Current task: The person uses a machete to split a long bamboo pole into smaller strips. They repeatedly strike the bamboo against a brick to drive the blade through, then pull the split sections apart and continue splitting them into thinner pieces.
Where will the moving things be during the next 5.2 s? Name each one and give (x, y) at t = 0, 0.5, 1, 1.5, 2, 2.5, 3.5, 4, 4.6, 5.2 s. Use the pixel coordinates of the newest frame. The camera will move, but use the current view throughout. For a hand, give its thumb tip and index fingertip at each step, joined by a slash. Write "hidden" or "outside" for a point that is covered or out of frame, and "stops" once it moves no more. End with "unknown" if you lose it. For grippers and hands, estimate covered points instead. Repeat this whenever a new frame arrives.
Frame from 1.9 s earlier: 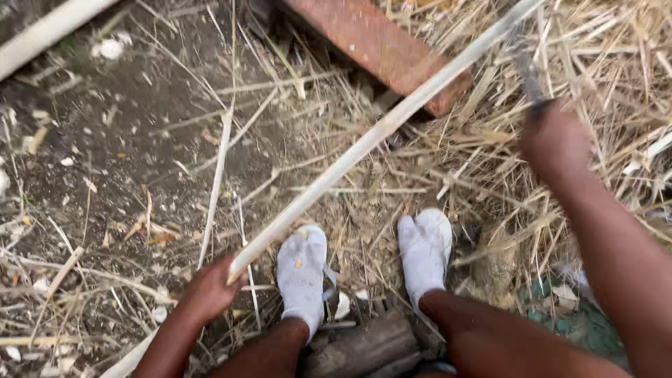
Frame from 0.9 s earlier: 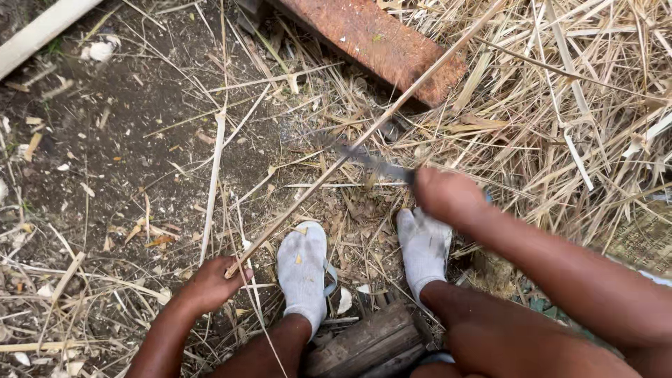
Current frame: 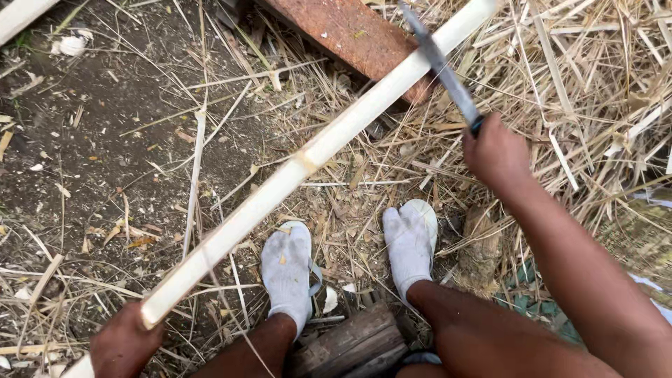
long pale bamboo strip: (289, 178) (283, 173) (304, 176) (294, 188) (300, 188) (304, 196) (306, 185) (306, 187) (293, 190) (285, 190)
machete with dark handle: (446, 76) (389, 110) (334, 189) (414, 72) (410, 79) (466, 50) (378, 105) (361, 149) (300, 219) (463, 49)
left hand: (163, 321)/(146, 313) (268, 210)/(248, 186) (255, 237)/(241, 218) (231, 266)/(219, 251) (212, 293)/(199, 280) (201, 313)/(185, 300) (229, 264)/(216, 255) (205, 294)/(192, 281) (236, 261)/(220, 253) (207, 276)/(191, 272)
right hand: (473, 133)/(492, 130) (434, 169)/(447, 169) (418, 179)/(429, 176) (435, 141)/(449, 140) (440, 134)/(454, 144) (489, 107)/(506, 97) (417, 158)/(432, 159) (435, 144)/(445, 140) (385, 207)/(395, 206) (469, 122)/(481, 124)

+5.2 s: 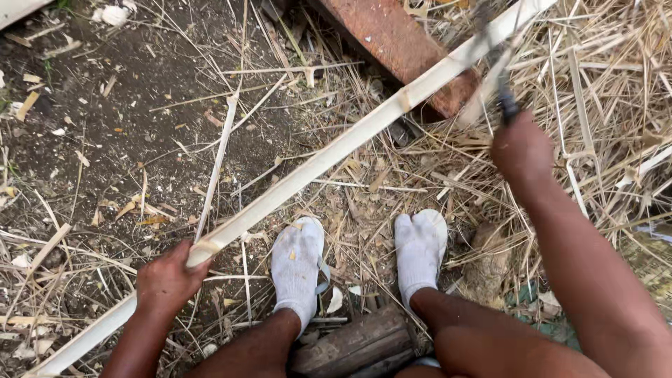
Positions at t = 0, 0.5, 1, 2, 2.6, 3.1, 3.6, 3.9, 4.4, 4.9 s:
long pale bamboo strip: (299, 178) (281, 180) (293, 179) (298, 162) (321, 170) (310, 174) (321, 176) (324, 174) (318, 164) (297, 170)
machete with dark handle: (497, 63) (541, 54) (385, 123) (446, 81) (342, 195) (424, 129) (350, 207) (440, 109) (387, 145) (506, 89)
left hand: (211, 256)/(195, 250) (197, 252)/(182, 242) (254, 211)/(248, 208) (222, 233)/(211, 211) (246, 245)/(240, 210) (216, 267)/(213, 238) (274, 222)/(269, 211) (262, 225)/(254, 222) (211, 246)/(208, 233) (203, 253)/(179, 229)
right hand: (492, 134)/(502, 138) (531, 113)/(545, 120) (424, 184)/(437, 186) (483, 143)/(493, 155) (436, 191)/(447, 191) (484, 162)/(494, 159) (438, 206)/(444, 208) (466, 173)/(478, 179) (469, 171)/(478, 174) (505, 145)/(513, 153)

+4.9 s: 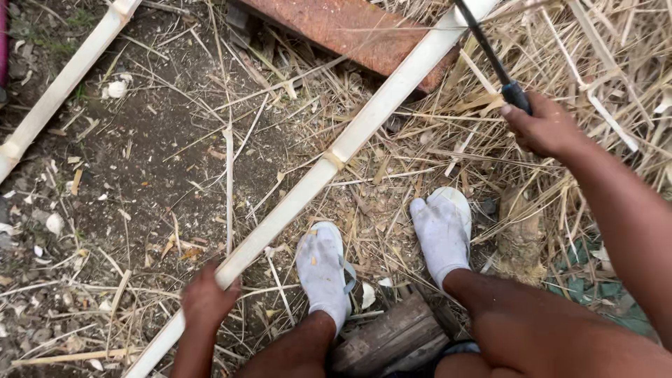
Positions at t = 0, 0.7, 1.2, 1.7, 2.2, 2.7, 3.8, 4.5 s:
long pale bamboo strip: (307, 189) (318, 176) (324, 178) (331, 169) (313, 176) (334, 175) (316, 178) (330, 179)
machete with dark handle: (488, 53) (439, 75) (424, 64) (463, 29) (483, 24) (413, 75) (474, 17) (435, 49)
left hand: (238, 284)/(215, 266) (257, 270)/(239, 253) (246, 286)/(227, 271) (235, 300)/(218, 281) (225, 298)/(210, 289) (259, 281)/(243, 270) (209, 331)/(191, 323) (261, 274)/(241, 262)
right hand: (503, 111)/(518, 117) (462, 132)/(477, 130) (461, 117)/(477, 124) (499, 85)/(521, 97) (515, 86)/(531, 99) (451, 131)/(468, 137) (512, 74)/(535, 81) (477, 97)/(499, 108)

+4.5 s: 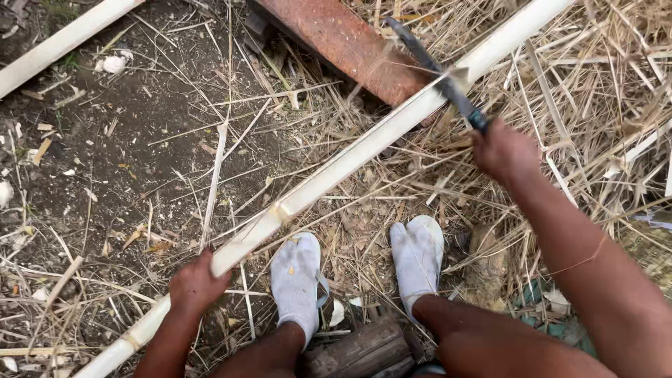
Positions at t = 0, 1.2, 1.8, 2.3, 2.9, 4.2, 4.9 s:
long pale bamboo strip: (320, 184) (329, 184) (320, 180) (317, 200) (275, 195) (290, 204) (291, 204)
machete with dark handle: (443, 82) (440, 92) (443, 89) (483, 63) (561, 49) (321, 217) (339, 193)
left hand: (235, 269)/(215, 253) (242, 273)/(222, 261) (236, 263)/(212, 239) (224, 269)/(200, 263) (195, 279)/(172, 276) (264, 240)/(246, 225) (253, 247)/(235, 232)
right hand: (472, 131)/(488, 145) (445, 160)/(461, 165) (473, 132)/(493, 137) (500, 106)/(518, 117) (569, 88)/(580, 101) (390, 226)/(407, 217) (414, 196)/(429, 195)

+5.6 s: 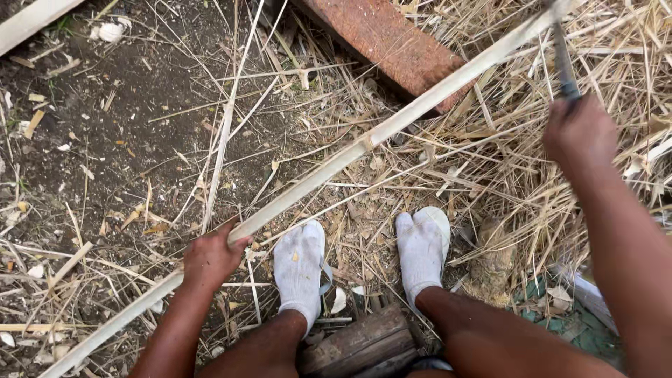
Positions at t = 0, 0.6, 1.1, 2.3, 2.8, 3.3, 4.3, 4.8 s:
long pale bamboo strip: (304, 186) (312, 183) (310, 188) (322, 173) (316, 171) (319, 194) (281, 182) (279, 187)
machete with dark handle: (563, 58) (339, 199) (447, 83) (455, 97) (613, 26) (510, 69) (472, 97) (489, 88)
left hand: (248, 237)/(233, 218) (247, 235)/(243, 225) (231, 249)/(227, 248) (262, 226)/(243, 223) (222, 252)/(205, 260) (230, 266)/(213, 276) (260, 212)/(242, 188) (253, 229)/(232, 218)
right hand: (554, 106)/(573, 118) (412, 206)/(433, 201) (464, 144)/(484, 155) (477, 148)/(501, 159) (601, 59)/(615, 78) (513, 115)/(525, 131) (494, 151)/(511, 146) (496, 155)/(519, 154)

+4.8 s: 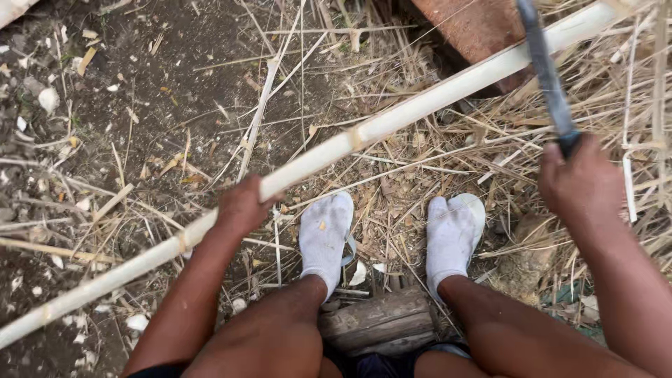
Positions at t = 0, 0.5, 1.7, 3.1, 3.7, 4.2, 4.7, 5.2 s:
long pale bamboo strip: (310, 163) (325, 170) (332, 167) (350, 162) (357, 152) (341, 150) (348, 148) (341, 157)
machete with dark handle: (548, 79) (375, 177) (436, 130) (490, 92) (400, 169) (596, 59) (379, 189) (512, 85)
left hand: (281, 201)/(261, 188) (320, 189)/(296, 178) (326, 184)/(298, 197) (341, 195)/(317, 158) (290, 206)/(278, 194) (281, 200)/(269, 193) (288, 195)/(280, 188) (292, 198)/(283, 189)
right hand: (544, 152)/(569, 153) (435, 202)/(458, 199) (455, 180)/(477, 185) (511, 153)/(530, 162) (470, 183)/(491, 189) (602, 108)/(618, 127) (438, 200)/(460, 201) (542, 137)/(565, 132)

